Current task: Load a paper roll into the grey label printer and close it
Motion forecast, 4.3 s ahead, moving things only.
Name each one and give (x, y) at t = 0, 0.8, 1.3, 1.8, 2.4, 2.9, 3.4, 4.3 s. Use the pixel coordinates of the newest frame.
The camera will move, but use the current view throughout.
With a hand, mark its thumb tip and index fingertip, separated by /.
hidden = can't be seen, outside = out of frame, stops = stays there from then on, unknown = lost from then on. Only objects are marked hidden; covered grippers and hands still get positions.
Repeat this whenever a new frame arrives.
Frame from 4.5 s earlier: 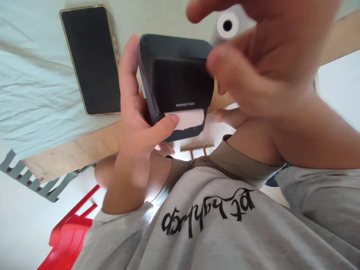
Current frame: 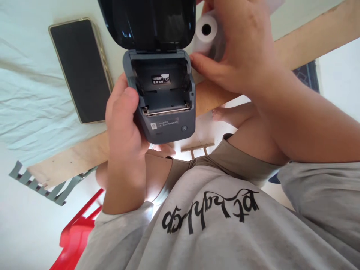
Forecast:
grey label printer: (162, 94) (162, 96) (162, 96) (159, 100) (153, 100) (159, 97) (162, 97) (160, 100)
thick white paper roll with narrow core: (207, 36) (206, 58) (188, 66) (162, 79) (156, 102) (164, 100) (175, 124) (171, 127)
left hand: (122, 77)/(148, 71) (129, 82)/(149, 75) (129, 82)/(148, 72) (129, 87)/(145, 73) (109, 96)/(135, 66) (159, 127)/(129, 55) (168, 136)/(130, 61) (145, 105)/(138, 67)
right hand: (195, 58)/(190, 6) (205, 77)/(194, 48) unknown

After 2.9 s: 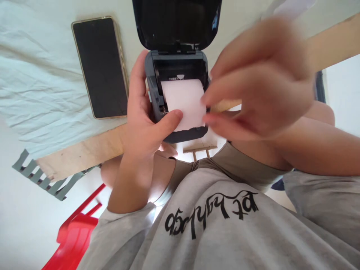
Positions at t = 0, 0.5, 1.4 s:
thick white paper roll with narrow core: (183, 97) (192, 122) (188, 124)
left hand: (176, 123)/(153, 52) (183, 134)/(153, 58) (166, 101)/(161, 64)

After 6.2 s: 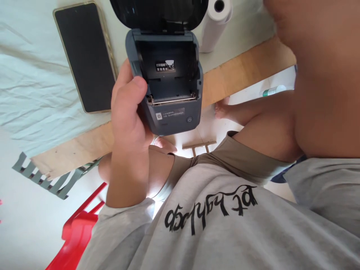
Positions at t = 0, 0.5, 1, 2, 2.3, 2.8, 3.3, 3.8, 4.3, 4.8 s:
grey label printer: (168, 81) (166, 81) (162, 88) (160, 83) (164, 83) (166, 84) (166, 85) (167, 82) (160, 82) (163, 80)
thin white paper roll with wide core: hidden hidden (174, 62) (171, 88) (174, 89) (183, 117) (181, 114) (178, 114) (165, 111) (167, 82)
left hand: (134, 68)/(156, 60) (126, 72)/(154, 57) (131, 83)/(143, 56) (168, 113)/(127, 24) (170, 122)/(126, 30) (171, 114)/(132, 29) (164, 98)/(131, 36) (136, 82)/(127, 28) (136, 82)/(125, 35) (137, 97)/(128, 35)

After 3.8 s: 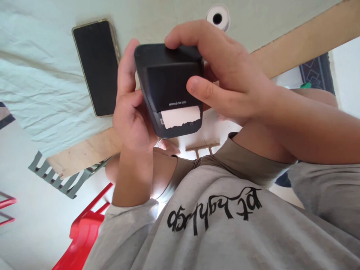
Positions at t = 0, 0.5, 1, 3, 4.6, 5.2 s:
thin white paper roll with wide core: (181, 116) (169, 114) (171, 87) outside stops
thick white paper roll with narrow core: (218, 20) (218, 20) (218, 20) (218, 20) (165, 66) (168, 81)
left hand: (143, 89)/(136, 43) (143, 88)/(134, 49) (144, 103)/(137, 49) (138, 115)/(132, 49) (141, 104)/(131, 49) (136, 105)/(131, 50)
right hand: (189, 82)/(165, 52) (179, 107)/(158, 45) unknown

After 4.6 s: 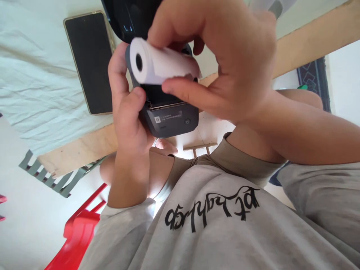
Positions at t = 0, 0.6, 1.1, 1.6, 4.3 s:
grey label printer: (166, 92) (164, 94) (162, 90) (171, 88) (163, 83)
thick white paper roll with narrow core: (163, 65) (167, 80) (169, 93) (182, 117) hidden
left hand: (138, 103)/(128, 45) (132, 104)/(128, 47) (140, 95)/(123, 20) (166, 138)/(127, 46) unknown
right hand: (172, 62)/(174, 63) (175, 80)/(169, 76) unknown

